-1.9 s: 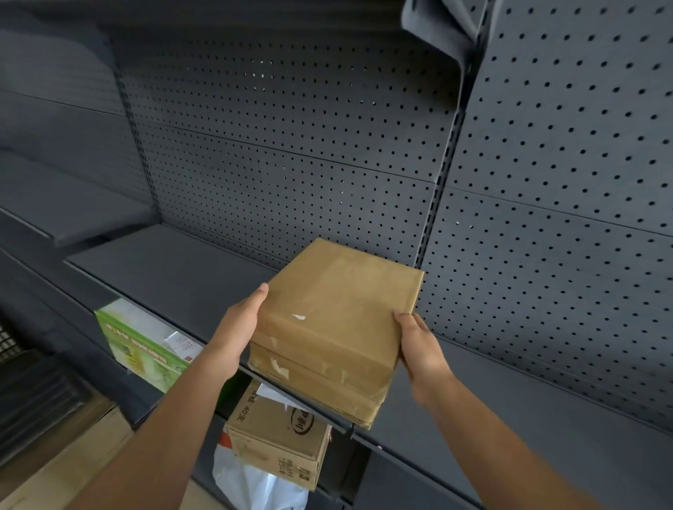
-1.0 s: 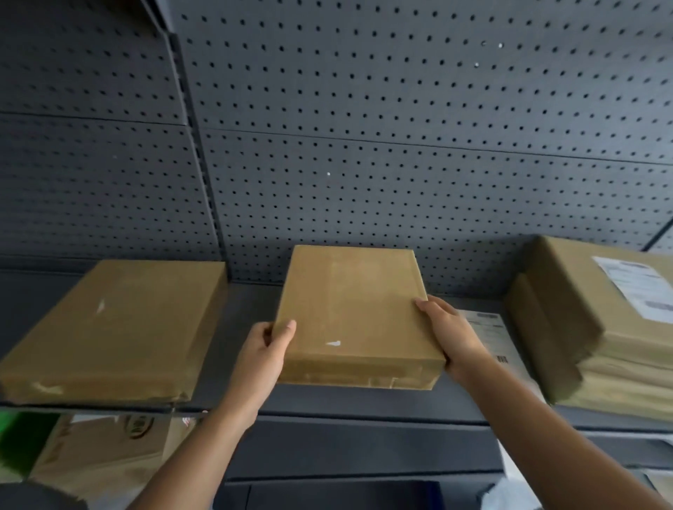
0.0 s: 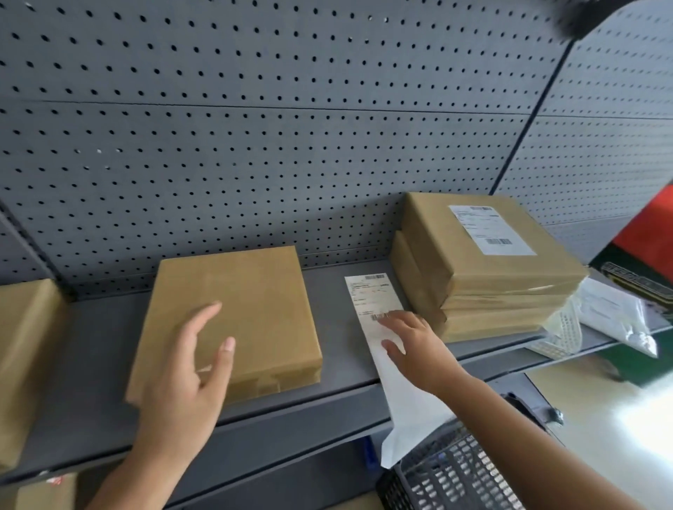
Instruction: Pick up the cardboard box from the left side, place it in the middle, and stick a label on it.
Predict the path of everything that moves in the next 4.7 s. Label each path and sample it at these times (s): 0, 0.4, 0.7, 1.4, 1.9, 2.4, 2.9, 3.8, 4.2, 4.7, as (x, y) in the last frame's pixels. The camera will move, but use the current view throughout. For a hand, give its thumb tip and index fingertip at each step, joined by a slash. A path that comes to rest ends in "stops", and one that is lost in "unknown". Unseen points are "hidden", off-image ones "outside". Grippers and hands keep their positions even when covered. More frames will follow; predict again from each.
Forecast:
long white label backing strip: (397, 363) (402, 364) (413, 364) (413, 359) (407, 367) (404, 372) (405, 361) (407, 363) (368, 312) (368, 312)
white shipping label: hidden hidden hidden (409, 314) (420, 329) (414, 336) (439, 302) (512, 219) (475, 225) (332, 268)
left hand: (237, 342)/(229, 305) (353, 353)/(361, 341) (378, 347)/(388, 355) (390, 307)/(399, 307) (389, 329)/(395, 319) (390, 337)/(397, 325) (380, 349)/(387, 344) (361, 388)/(368, 386) (371, 316)/(380, 336) (318, 263)/(334, 253)
right hand: (387, 343)/(381, 319) (395, 342)/(385, 328) (398, 312)/(394, 307) (412, 328)/(417, 308) (408, 322)/(407, 316) (409, 320)/(409, 324) (445, 265)/(440, 270) (569, 166)/(560, 172) (495, 197)/(490, 198) (323, 327)/(322, 310)

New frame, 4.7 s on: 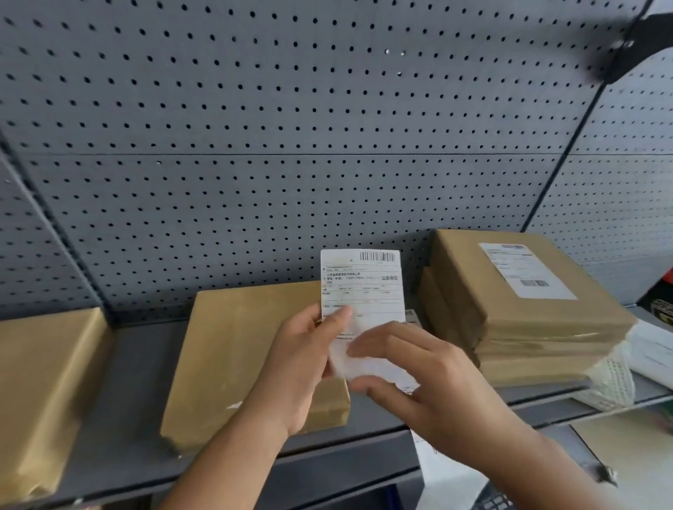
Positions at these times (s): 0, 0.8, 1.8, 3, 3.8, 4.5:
white shipping label: (364, 313) (253, 324) (259, 335) (259, 343) stops
left hand: (350, 307)/(365, 297) (220, 316)/(235, 328) (237, 328)/(229, 340) (251, 312)/(248, 287) (234, 323)/(228, 295) (234, 347)/(229, 313)
right hand: (356, 376)/(353, 357) (292, 302)/(288, 319) (290, 317)/(290, 326) (268, 317)/(261, 303) (276, 320)/(278, 296) (283, 336)/(286, 310)

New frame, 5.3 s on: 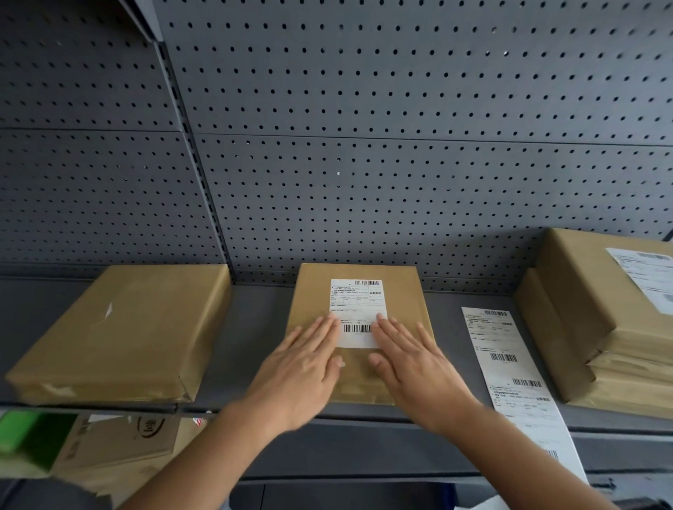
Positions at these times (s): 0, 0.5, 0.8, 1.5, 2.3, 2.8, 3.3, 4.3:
brown cardboard box with small white mark: (360, 329) (360, 329) (360, 330) (422, 302) outside outside outside hidden
white shipping label: (357, 312) (357, 312) (357, 312) (427, 281) outside outside outside hidden
left hand: (344, 355)/(344, 315) (307, 361)/(301, 322) (292, 341)/(279, 328) (361, 311)/(372, 310) (646, 220)/(630, 236) outside outside/(649, 268) (115, 270)/(105, 261)
right hand: (369, 358)/(368, 319) (414, 369)/(408, 333) (425, 348)/(432, 329) (502, 327)/(503, 302) outside outside outside (288, 231)/(289, 215)

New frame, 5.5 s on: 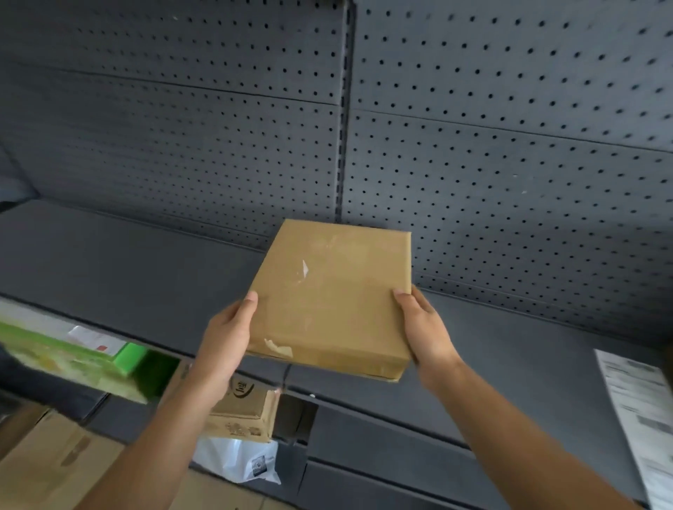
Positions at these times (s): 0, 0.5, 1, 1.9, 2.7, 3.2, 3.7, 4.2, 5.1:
brown cardboard box with torn tape patch: (334, 297) (473, 334) (486, 346) (499, 354) stops
long white label backing strip: (641, 421) (641, 421) (641, 421) (664, 501) outside outside outside outside outside
white shipping label: (656, 457) (656, 457) (656, 457) outside outside outside outside outside outside
left hand: (253, 289)/(254, 292) (412, 324)/(402, 321) (431, 342)/(412, 332) (670, 484)/(671, 455) outside outside outside outside outside
right hand: (400, 288)/(397, 278) (556, 340)/(543, 332) (568, 351)/(552, 347) outside outside outside outside outside outside

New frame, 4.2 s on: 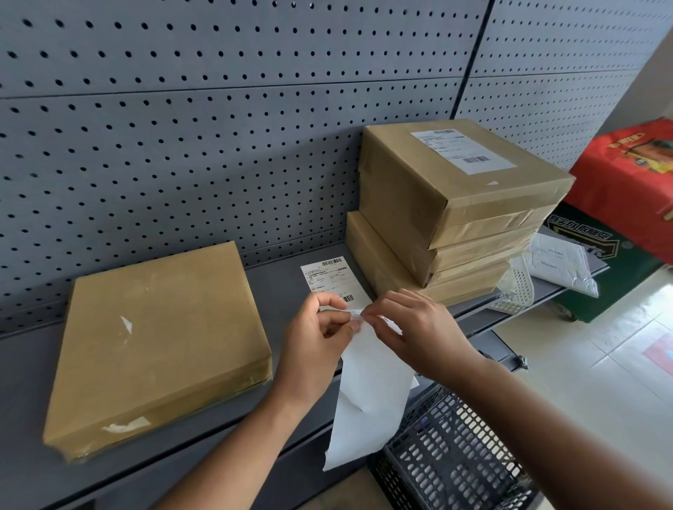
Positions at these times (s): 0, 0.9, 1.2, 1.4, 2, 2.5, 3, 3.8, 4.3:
long white label backing strip: (370, 373) (376, 364) (370, 365) (366, 351) (324, 320) stops
white shipping label: (370, 318) (376, 293) (386, 261) (394, 240) (420, 169) (230, 267) (138, 305) (159, 309) (162, 314)
left hand: (362, 321)/(346, 309) (351, 342)/(362, 324) (353, 356)/(365, 340) (354, 356)/(361, 343) (351, 353)/(350, 349) (203, 271)/(228, 277) (94, 310)/(110, 311) (125, 308)/(124, 328) (129, 316)/(120, 333)
right hand: (369, 316)/(365, 315) (385, 271)/(383, 273) (407, 226)/(406, 230) (424, 196)/(422, 200) (440, 146)/(437, 147) (234, 321)/(231, 314) (195, 283)/(186, 295) (195, 285)/(198, 298) (198, 293)/(207, 300)

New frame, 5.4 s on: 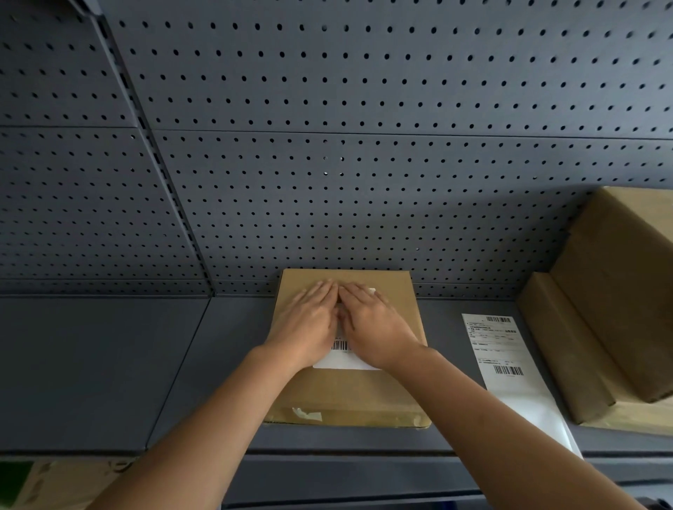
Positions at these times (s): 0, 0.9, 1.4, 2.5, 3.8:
brown cardboard box with torn tape patch: (347, 349) (347, 349) (347, 349) (346, 353) outside
white shipping label: (343, 334) (345, 325) (348, 327) (347, 332) outside
left hand: (336, 304)/(336, 276) (341, 326)/(340, 294) (339, 346)/(340, 308) (279, 373)/(266, 362) outside
right hand: (340, 309)/(338, 289) (349, 328)/(347, 298) (355, 348)/(353, 313) (407, 368)/(418, 350) outside

